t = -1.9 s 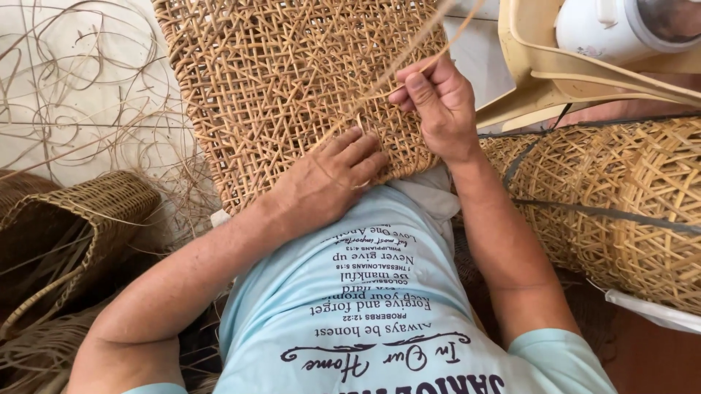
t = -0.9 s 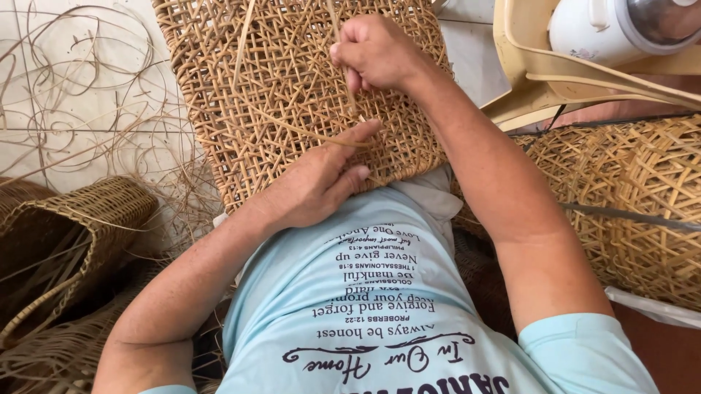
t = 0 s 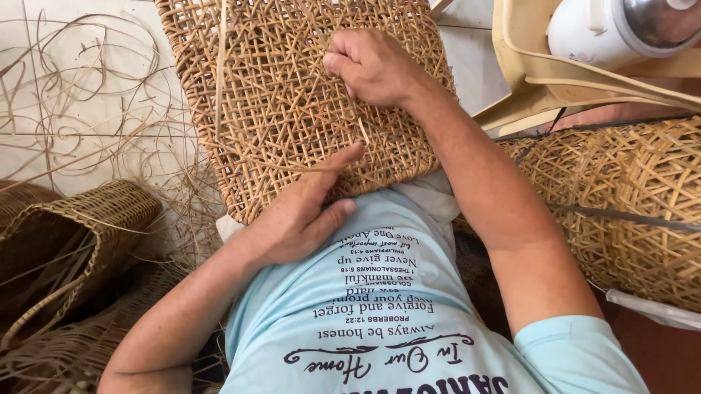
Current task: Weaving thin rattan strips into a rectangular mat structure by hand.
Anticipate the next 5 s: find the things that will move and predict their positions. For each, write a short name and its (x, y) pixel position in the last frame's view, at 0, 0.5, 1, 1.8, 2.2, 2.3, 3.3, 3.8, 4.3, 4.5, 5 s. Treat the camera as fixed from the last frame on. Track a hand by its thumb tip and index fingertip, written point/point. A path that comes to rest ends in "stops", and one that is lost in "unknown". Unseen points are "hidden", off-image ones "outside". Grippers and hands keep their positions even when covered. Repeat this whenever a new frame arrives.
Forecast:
thin rattan strip: (222, 38) (188, 43) (187, 44) (347, 67) (327, 102) (337, 96) (338, 84) (310, 64) (326, 95) (342, 122) (295, 54)
rectangular woven rattan mat: (305, 82) (309, 80) (309, 80) (313, 81) (315, 80) (316, 80) (316, 75) (320, 82) (319, 79) stops
left hand: (348, 207)/(355, 150) (289, 97)/(304, 61) (288, 116)/(298, 71) (340, 99)/(337, 97) (338, 104)/(338, 94) (339, 105)/(338, 97) (322, 50)/(320, 60) (271, 10)/(269, 14) (334, 74)/(326, 73) (335, 73)/(323, 76) outside/(226, 1)
right hand: (328, 55)/(346, 72) (322, 55)/(331, 69) (314, 51)/(326, 64) (357, 132)/(359, 132) (358, 141)/(360, 142) (359, 142)/(363, 147) (351, 123)/(358, 119) (334, 123)/(346, 124) (339, 133)/(354, 132) (351, 130)/(356, 122) (360, 126)/(353, 123)

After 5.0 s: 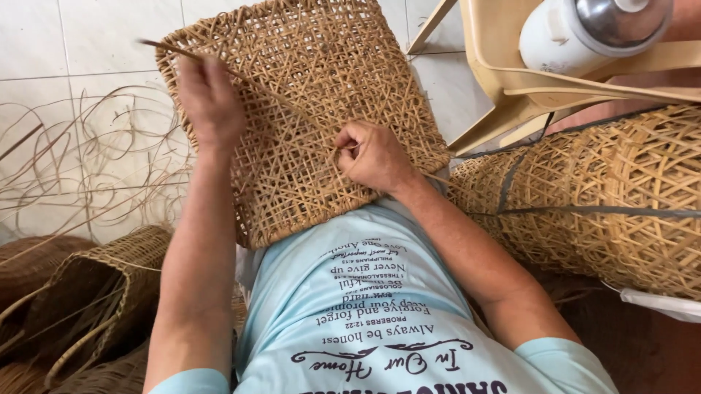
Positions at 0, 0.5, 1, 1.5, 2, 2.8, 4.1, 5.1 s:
thin rattan strip: (279, 101) (285, 103) (346, 160) (341, 132) (340, 147) (346, 139) (324, 135) (318, 130)
left hand: (209, 57)/(216, 66) (209, 65)/(154, 28) (339, 160)/(346, 117) (325, 126)/(330, 101) (293, 55)/outside (305, 117)/(292, 113) (312, 128)/(291, 120) (299, 119)/(267, 111)
right hand: (347, 155)/(340, 154) (344, 147)/(343, 145) (350, 145)/(343, 133) (330, 141)/(333, 137) (332, 146)/(331, 148) (335, 143)/(332, 143) (336, 143)/(337, 131) (343, 139)/(344, 137)

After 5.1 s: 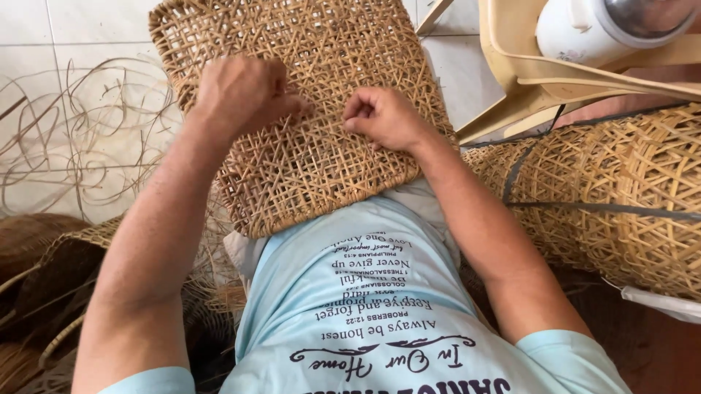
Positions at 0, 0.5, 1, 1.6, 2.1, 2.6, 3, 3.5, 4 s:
thin rattan strip: (323, 114) (287, 97) (227, 69) (461, 82) (465, 29) (530, 3) (607, 40) (476, 88) (424, 38)
rectangular woven rattan mat: (303, 101) (295, 93) (295, 93) (295, 93) (295, 93) (295, 93) (295, 93) (289, 91) (289, 92)
right hand: (348, 125)/(350, 123) (345, 85)/(337, 80) (417, 87)/(377, 119) (405, 72)/(383, 84) (335, 118)/(316, 113) (358, 95)/(340, 96) (409, 41)/(391, 47) (349, 65)/(343, 84) (323, 61)/(329, 83)

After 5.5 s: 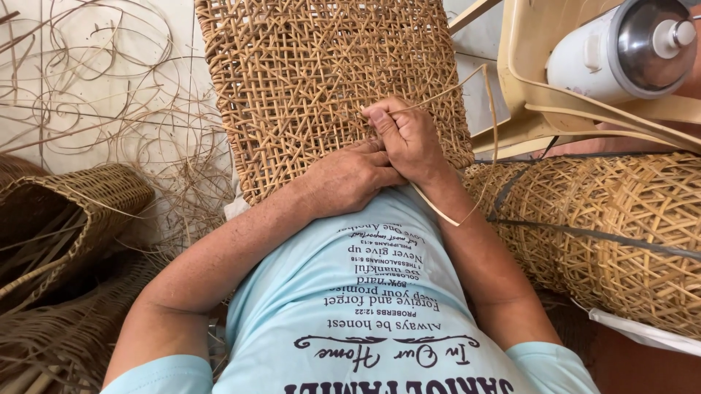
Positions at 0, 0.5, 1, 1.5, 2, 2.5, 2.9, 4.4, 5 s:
thin rattan strip: (487, 82) (481, 39) (466, 44) (497, 33) (442, 40) (474, 31) (486, 36) (461, 37) (479, 69)
left hand: (390, 182)/(401, 182) (394, 183)/(420, 169) (390, 185)/(419, 171) (393, 187)/(413, 174) (392, 184)/(418, 170) (391, 183)/(420, 170) (392, 184)/(411, 174) (391, 183)/(417, 170) (388, 183)/(401, 186)
right hand: (374, 108)/(363, 114) (369, 80)/(367, 95) (372, 93)/(372, 104) (375, 90)/(369, 101) (368, 77)/(373, 94) (370, 85)/(369, 101) (373, 92)/(369, 106) (369, 83)/(370, 97) (369, 105)/(363, 115)

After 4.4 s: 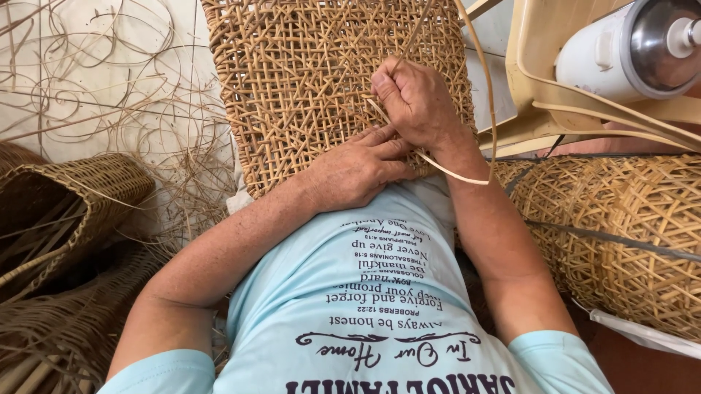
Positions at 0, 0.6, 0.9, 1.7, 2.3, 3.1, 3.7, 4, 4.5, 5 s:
thin rattan strip: (473, 33) (491, 66) (499, 107) (491, 106) (515, 81) (521, 81) (490, 27) (421, 27) (429, 34) (388, 126)
left hand: (396, 179)/(423, 167) (393, 179)/(406, 182) (368, 185)/(376, 199) (327, 132)/(333, 115) (324, 132)/(329, 116) (324, 132)/(331, 115) (323, 129)/(330, 112) (326, 128)/(331, 112) (350, 140)/(358, 121) (356, 149)/(358, 140)
right hand: (378, 77)/(378, 91) (377, 99)/(371, 110) (383, 119)/(371, 116) (382, 123)/(370, 119) (386, 117)/(373, 115) (387, 112)/(374, 113) (379, 87)/(381, 100) (370, 71)/(371, 82) (393, 71)/(385, 83) (392, 71)/(383, 70)

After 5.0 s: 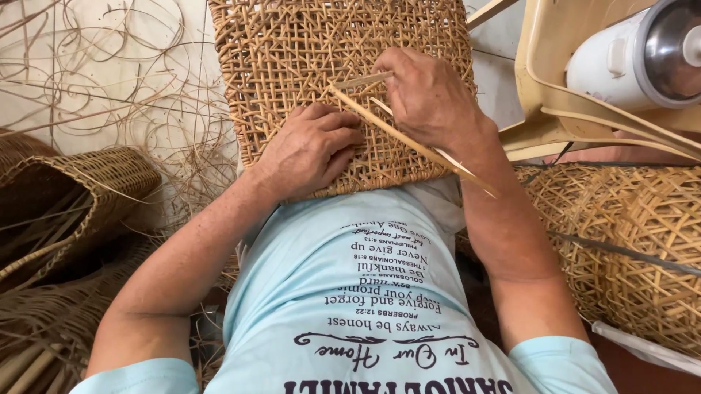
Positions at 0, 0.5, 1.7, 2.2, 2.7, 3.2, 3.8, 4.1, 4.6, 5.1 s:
thin rattan strip: (389, 129) (373, 148) (613, 31) (419, 105) (358, 148) (521, 30) (502, 44) (506, 43) (534, 46) (547, 66)
left hand: (357, 152)/(359, 143) (351, 139)/(356, 137) (365, 135)/(366, 97) (403, 184)/(412, 151) (402, 176)/(419, 157) (402, 180)/(423, 155) (365, 71)/(365, 66) (364, 68)/(360, 66) (381, 154)/(394, 138) (378, 170)/(387, 158)
right hand: (394, 75)/(385, 73) (389, 78)/(382, 79) (418, 59)/(407, 54) (395, 78)/(389, 69) (372, 83)/(375, 88) (414, 63)/(402, 63) (413, 81)/(400, 79) stops

